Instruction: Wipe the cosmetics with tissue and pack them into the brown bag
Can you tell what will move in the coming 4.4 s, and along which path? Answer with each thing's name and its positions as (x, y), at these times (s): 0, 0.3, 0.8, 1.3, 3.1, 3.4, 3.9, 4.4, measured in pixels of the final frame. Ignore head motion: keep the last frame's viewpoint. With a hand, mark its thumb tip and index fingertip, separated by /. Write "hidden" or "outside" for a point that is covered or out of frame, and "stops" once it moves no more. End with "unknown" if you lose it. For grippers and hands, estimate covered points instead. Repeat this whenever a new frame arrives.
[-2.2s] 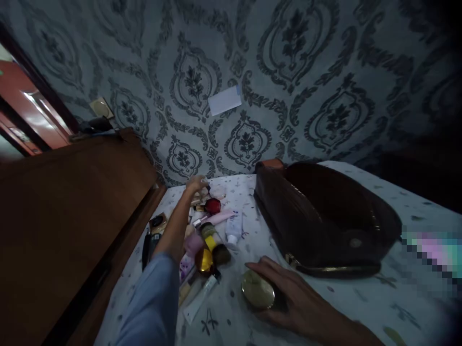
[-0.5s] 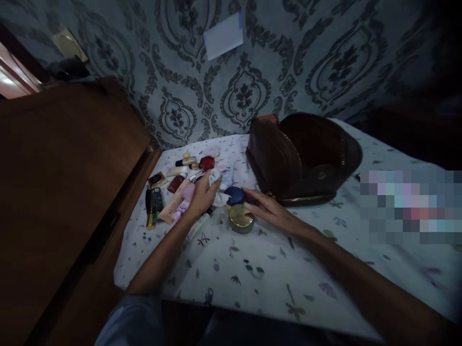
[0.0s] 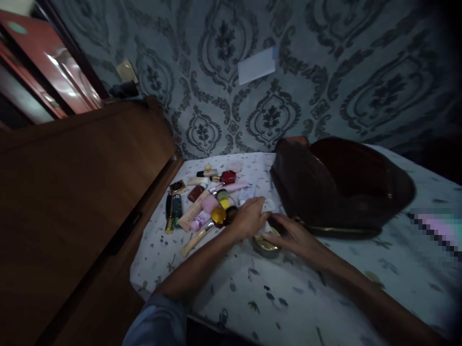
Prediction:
white tissue: (263, 209) (258, 202) (256, 217) (249, 215) (256, 209) stops
left hand: (265, 211)/(269, 212) (262, 206)/(265, 203) (254, 205)/(260, 220) (259, 226)/(250, 205) (262, 208)/(261, 208) (269, 218)/(264, 206) (263, 208)/(263, 211) (267, 213)/(267, 206)
right hand: (262, 231)/(259, 216) (262, 225)/(260, 214) (268, 226)/(259, 214) (269, 228)/(262, 209) (270, 223)/(267, 203) (270, 224)/(267, 208) (272, 229)/(269, 202) (270, 227)/(269, 205)

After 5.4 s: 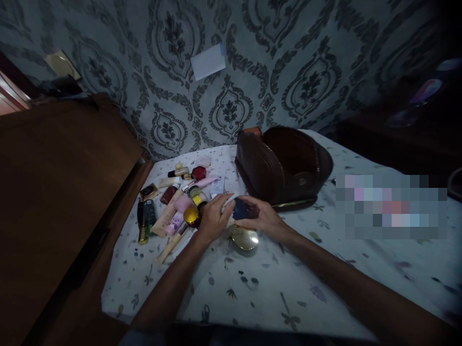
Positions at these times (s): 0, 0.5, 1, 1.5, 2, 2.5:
white tissue: (228, 209) (221, 207) (226, 204) (230, 202) (239, 192) (235, 184)
jar with blue lid: (242, 210) (237, 208) (237, 206) (239, 207) (251, 193) (256, 185)
right hand: (235, 222)/(232, 199) (233, 220)/(234, 196) (228, 216)/(231, 197) (234, 215)/(234, 204) (246, 202)/(244, 190) (252, 201)/(258, 173)

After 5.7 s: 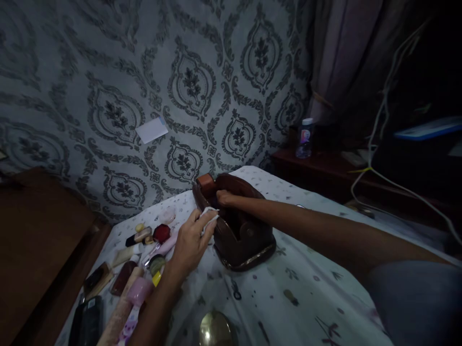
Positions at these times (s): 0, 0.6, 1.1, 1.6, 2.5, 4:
white tissue: (209, 214) (186, 246) (188, 319) (219, 324) (189, 321) outside
glass jar with gold lid: (216, 330) (216, 330) (216, 330) (215, 325) (214, 315) (204, 329)
left hand: (213, 222)/(219, 215) (187, 248)/(194, 242) (186, 323)/(194, 299) outside/(225, 317) (184, 303)/(196, 322) (186, 318)/(185, 338)

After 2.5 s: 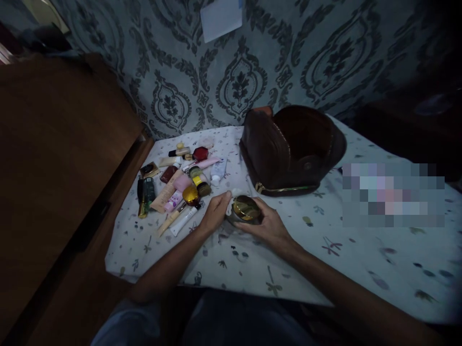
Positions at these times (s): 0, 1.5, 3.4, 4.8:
white tissue: (230, 203) (227, 211) (220, 205) (229, 207)
glass jar with gold lid: (245, 210) (235, 213) (236, 209) (246, 210)
left hand: (232, 191)/(232, 207) (232, 198)/(227, 209) (222, 188)/(234, 201) (234, 198)/(228, 208)
right hand: (233, 220)/(239, 202) (235, 219)/(236, 201) (241, 218)/(241, 197) (247, 214)/(239, 202)

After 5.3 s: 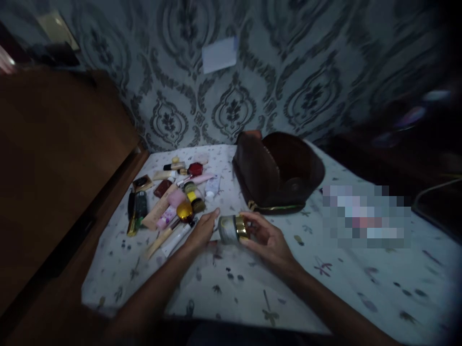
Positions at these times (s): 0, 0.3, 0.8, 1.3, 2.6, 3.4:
white tissue: (217, 225) (218, 223) (225, 210) (232, 195) (263, 134) (264, 134)
glass jar with gold lid: (232, 229) (236, 221) (235, 227) (275, 199) hidden (261, 147)
left hand: (220, 207)/(222, 217) (230, 210)/(235, 223) (224, 221)/(222, 215) (239, 196)/(235, 191) (265, 125)/(256, 140) (265, 125)/(257, 140)
right hand: (239, 237)/(238, 215) (243, 234)/(242, 211) (242, 244)/(239, 215) (270, 211)/(267, 187) unknown

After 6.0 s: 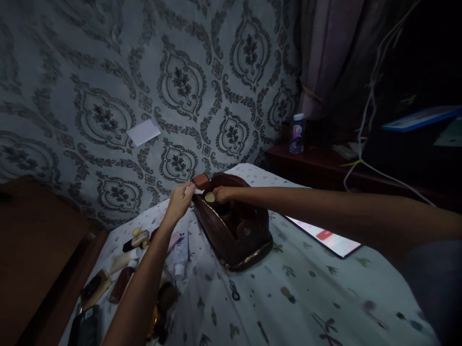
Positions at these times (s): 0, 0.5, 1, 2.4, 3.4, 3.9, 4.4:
white tissue: (193, 190) (194, 191) (200, 259) (203, 297) (153, 290) (192, 300) (191, 296)
red perfume bottle with gold cap: hidden (155, 237) (155, 237) (151, 243) (157, 258) (202, 309) (204, 309)
left hand: (194, 184)/(197, 194) (192, 187)/(197, 190) (200, 255)/(204, 258) (204, 301)/(202, 294) (150, 290)/(159, 290) (194, 306)/(202, 288) (193, 286)/(203, 280)

